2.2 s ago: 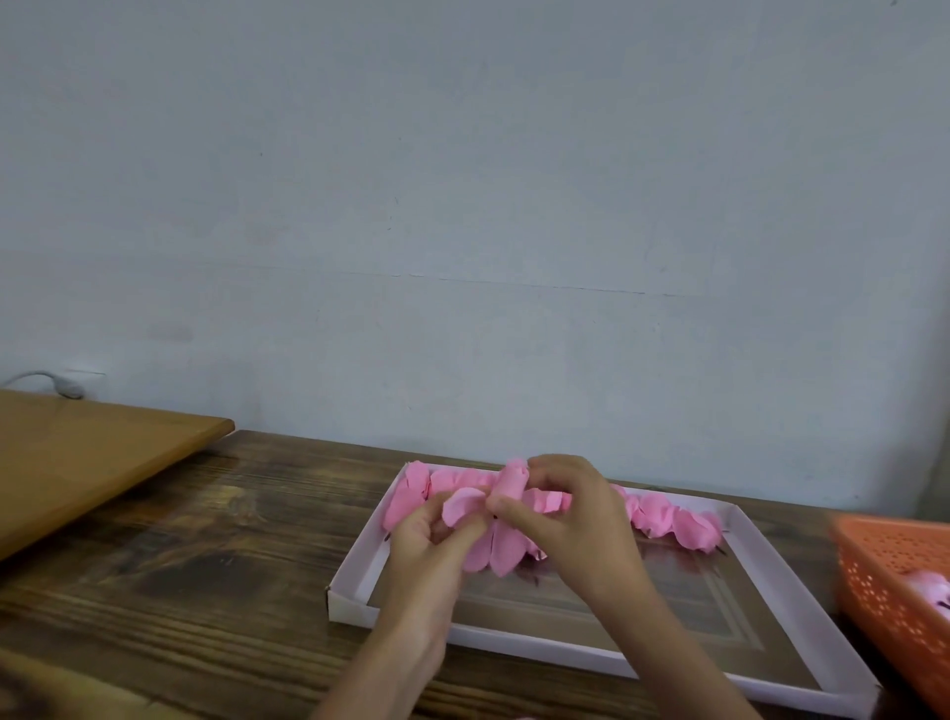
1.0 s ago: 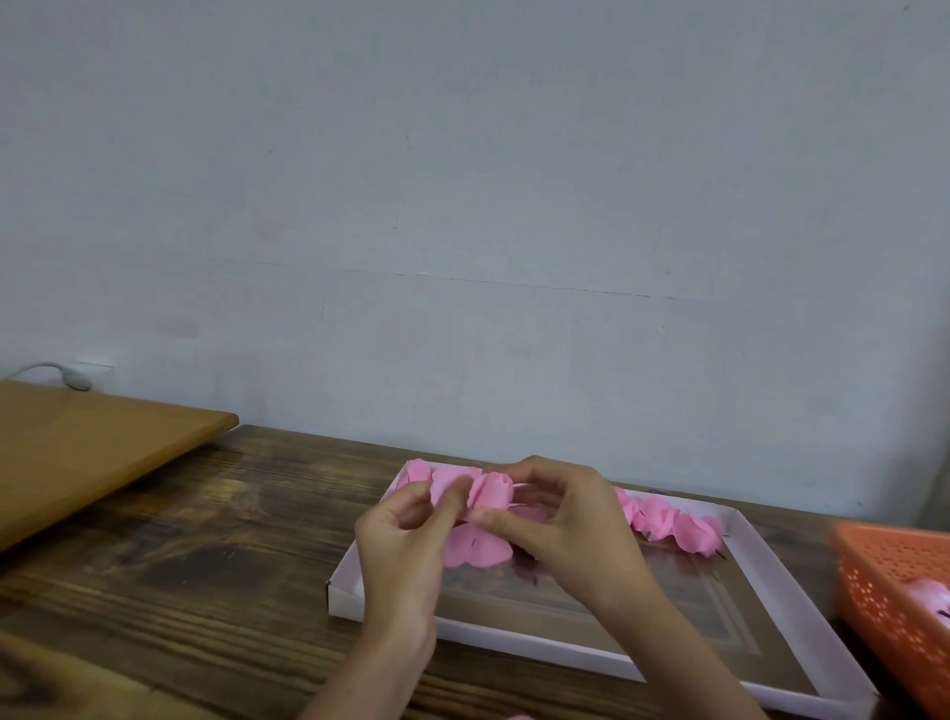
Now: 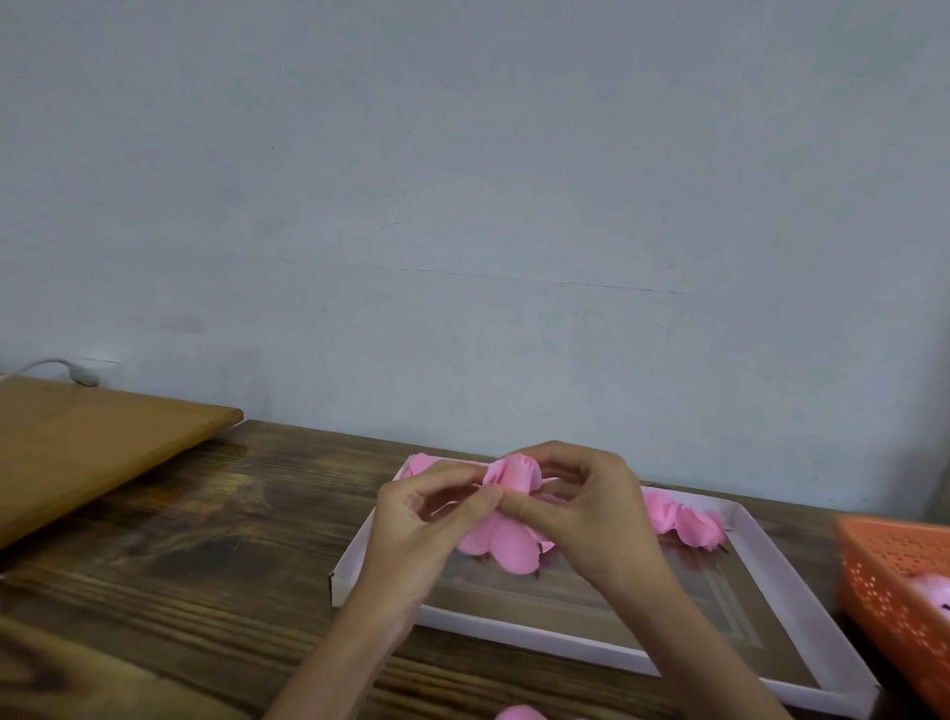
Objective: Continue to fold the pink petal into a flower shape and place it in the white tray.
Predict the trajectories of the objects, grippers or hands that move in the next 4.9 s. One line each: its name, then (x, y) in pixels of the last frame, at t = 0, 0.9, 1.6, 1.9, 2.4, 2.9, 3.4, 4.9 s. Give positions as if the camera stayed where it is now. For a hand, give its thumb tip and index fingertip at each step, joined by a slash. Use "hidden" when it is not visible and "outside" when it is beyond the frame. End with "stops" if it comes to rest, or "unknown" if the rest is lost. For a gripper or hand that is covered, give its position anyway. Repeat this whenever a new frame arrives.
pink rolled flower bud: (509, 508) (520, 506) (475, 542) (473, 545) (440, 550) (436, 534) (447, 527) (462, 499)
left hand: (502, 492)/(501, 467) (488, 476)/(491, 472) (426, 459)/(501, 479) (438, 462)/(500, 487) (422, 466)/(453, 515) (421, 455)/(463, 515) (400, 452)/(471, 507) (505, 482)/(493, 466)
right hand: (490, 490)/(499, 468) (503, 486)/(518, 471) (443, 557)/(451, 530) (451, 555)/(485, 511) (476, 634)/(452, 566) (441, 581)/(439, 566) (434, 568)/(437, 546) (477, 517)/(495, 473)

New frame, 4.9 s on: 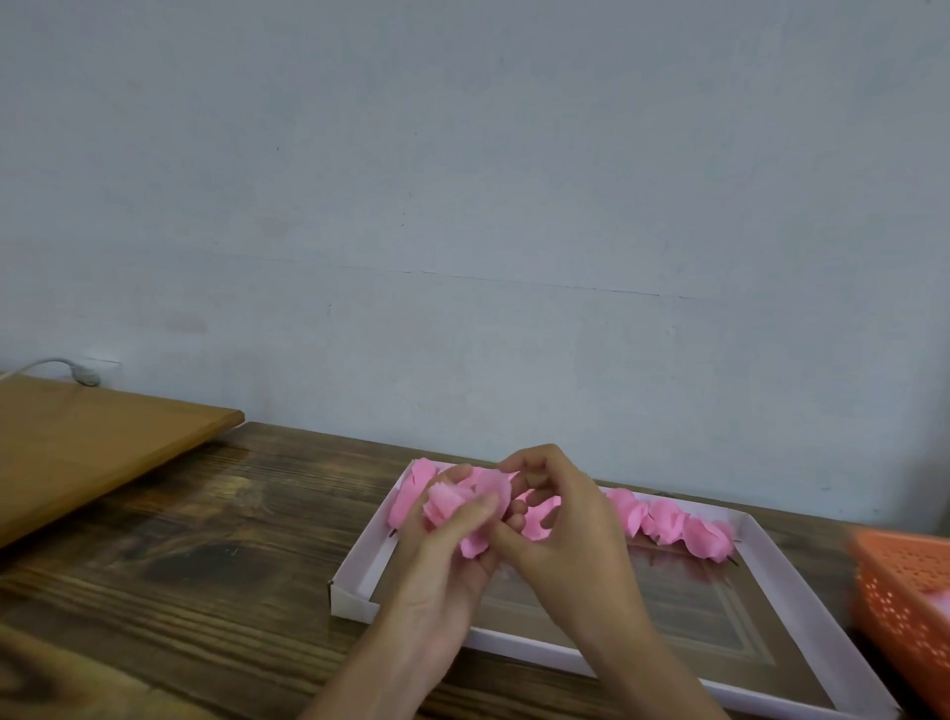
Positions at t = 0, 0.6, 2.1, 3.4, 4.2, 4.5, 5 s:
pink rolled flower bud: (466, 506) (480, 511) (451, 519) (431, 541) (468, 530) (470, 534) (454, 582)
left hand: (511, 490)/(498, 473) (509, 522)/(507, 471) (470, 458)/(489, 475) (437, 451)/(437, 519) (510, 565)/(510, 511) (517, 562)/(523, 544) (492, 549)/(509, 524)
right hand: (482, 526)/(501, 480) (512, 498)/(530, 492) (448, 546)/(467, 526) (433, 594)/(430, 578) (497, 579)/(469, 532) (485, 590)/(458, 527) (443, 606)/(435, 516)

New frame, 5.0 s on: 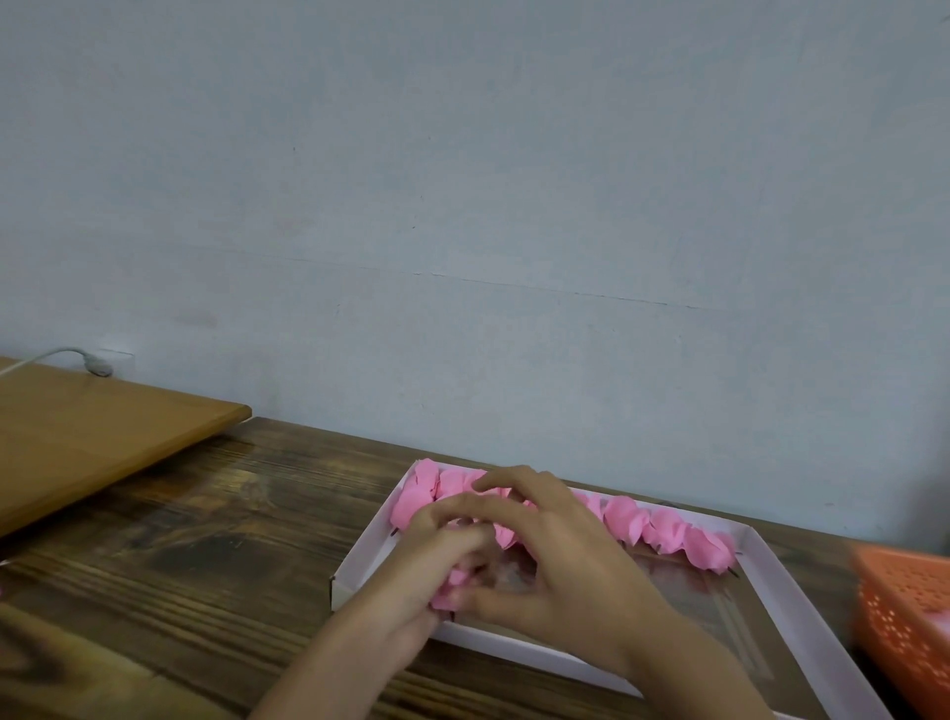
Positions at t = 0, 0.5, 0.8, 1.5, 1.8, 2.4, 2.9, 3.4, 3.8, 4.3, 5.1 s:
pink rolled flower bud: (454, 582) (443, 528) (460, 514) (463, 491) (468, 491) (444, 509) (440, 512) (435, 513) (432, 515) (432, 517) (442, 509)
left hand: (493, 551)/(510, 526) (420, 462)/(456, 484) (442, 466)/(474, 465) (471, 462)/(505, 458) (468, 467)/(517, 474) (457, 445)/(461, 492) (496, 499)/(503, 484) (500, 483)/(504, 518) (497, 478)/(489, 530) (499, 470)/(479, 538) (507, 491)/(476, 507)
right hand: (443, 605)/(438, 516) (448, 566)/(444, 515) (460, 546)/(462, 507) (477, 504)/(476, 499) (478, 499)/(483, 513) (464, 518)/(464, 510) (436, 551)/(453, 492) (442, 520)/(421, 537) (447, 506)/(426, 540) (445, 506)/(419, 528) (511, 488)/(486, 477)

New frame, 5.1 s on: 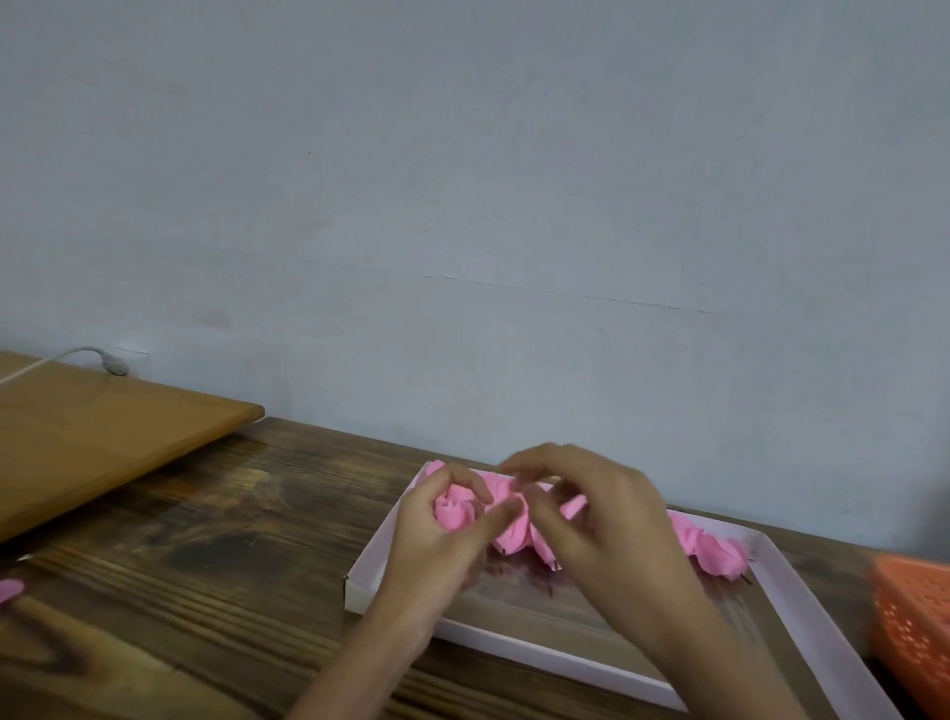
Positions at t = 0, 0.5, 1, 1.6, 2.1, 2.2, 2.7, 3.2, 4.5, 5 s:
pink rolled flower bud: (457, 511) (476, 528) (461, 532) (470, 521) (457, 525) (449, 522) (445, 524) (433, 524) stops
left hand: (522, 493)/(490, 509) (544, 532)/(526, 545) (517, 528)/(501, 554) (512, 493)/(512, 510) (490, 478)/(504, 525) (493, 482)/(502, 535) (484, 470)/(489, 537) (473, 475)/(450, 529) (484, 493)/(461, 536) (485, 494)/(463, 532)
right hand: (526, 491)/(502, 479) (532, 539)/(469, 523) (520, 545)/(451, 518) (466, 533)/(456, 552) (459, 544)/(453, 517) (468, 535)/(451, 545) (461, 543)/(448, 553) (519, 703)/(503, 687) (555, 694)/(518, 708) (501, 676)/(470, 675)

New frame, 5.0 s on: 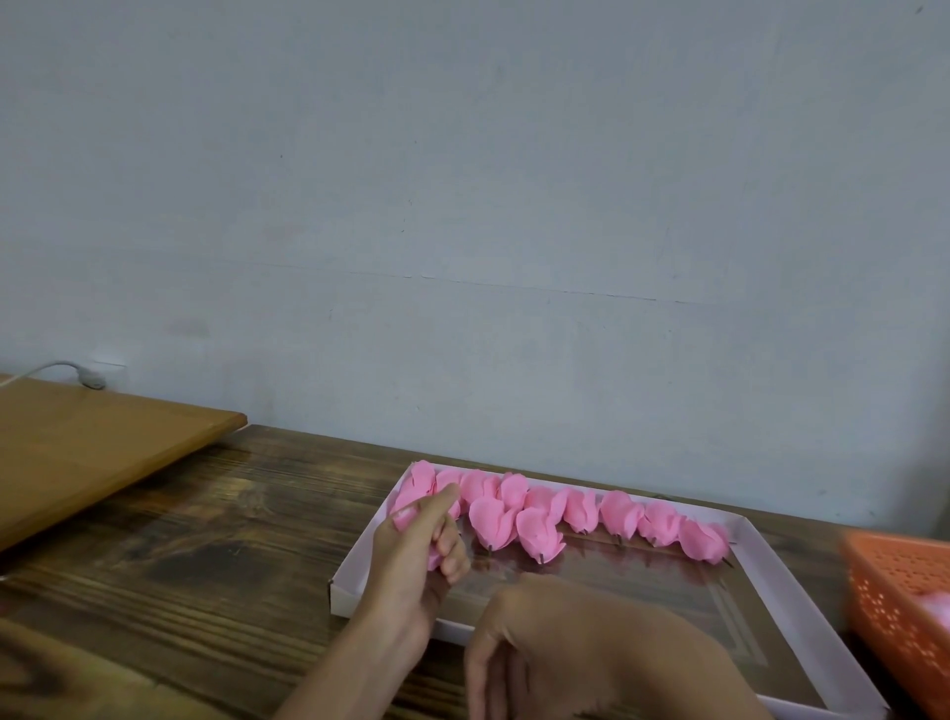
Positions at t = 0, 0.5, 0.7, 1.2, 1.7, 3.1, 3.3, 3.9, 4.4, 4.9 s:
pink rolled flower bud: (416, 527) (416, 528) (414, 525) (413, 525) (416, 515) (418, 509) (420, 508) (419, 507) (420, 510) (431, 509)
pink five-lobed petal piece: hidden hidden hidden (467, 666) (478, 540) (479, 554) (477, 554) (474, 547) (481, 553) (485, 557)
left hand: (465, 492)/(445, 531) (467, 494)/(445, 534) (464, 490)/(440, 533) (453, 478)/(434, 524) (446, 462)/(479, 474) (441, 456)/(478, 472) (442, 454)/(476, 478) (451, 462)/(473, 484) (452, 463)/(481, 486) (453, 462)/(484, 476)
right hand: (484, 671)/(453, 672) (496, 694)/(486, 700) (520, 685)/(513, 691) (475, 610)/(479, 615) (512, 522)/(503, 529) (507, 533)/(477, 528) (505, 537)/(471, 530) (490, 525)/(482, 539) (486, 537)/(477, 552) (492, 543)/(493, 563)

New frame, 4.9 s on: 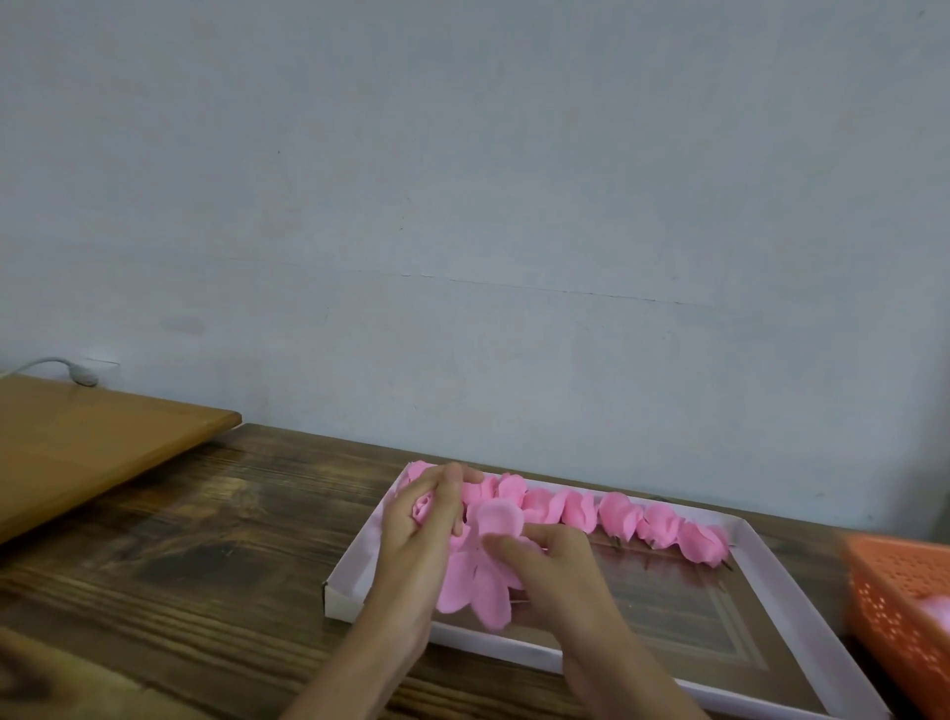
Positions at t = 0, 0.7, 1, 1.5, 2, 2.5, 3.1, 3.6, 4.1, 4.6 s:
pink rolled flower bud: (427, 511) (424, 513) (431, 515) (447, 524) (434, 515) (493, 499) (467, 510) (477, 503) (464, 500) (490, 477)
pink five-lobed petal piece: (482, 560) (476, 559) (475, 557) (484, 566) (472, 573) (476, 545) (462, 563) (471, 559) (469, 562) (480, 534)
left hand: (451, 463)/(482, 477) (447, 467)/(485, 485) (458, 472)/(492, 485) (473, 476)/(492, 491) (459, 468)/(471, 476) (479, 494)/(478, 485) (451, 465)/(474, 478) (449, 460)/(483, 490) (442, 449)/(475, 475) (445, 444)/(467, 454)
right hand: (489, 545)/(490, 565) (480, 543)/(466, 561) (475, 532)/(459, 555) (489, 507)/(494, 533) (449, 535)/(426, 527) (478, 523)/(479, 492) (453, 536)/(451, 502) (457, 534)/(470, 463) (462, 530)/(475, 497) (486, 505)/(498, 454)

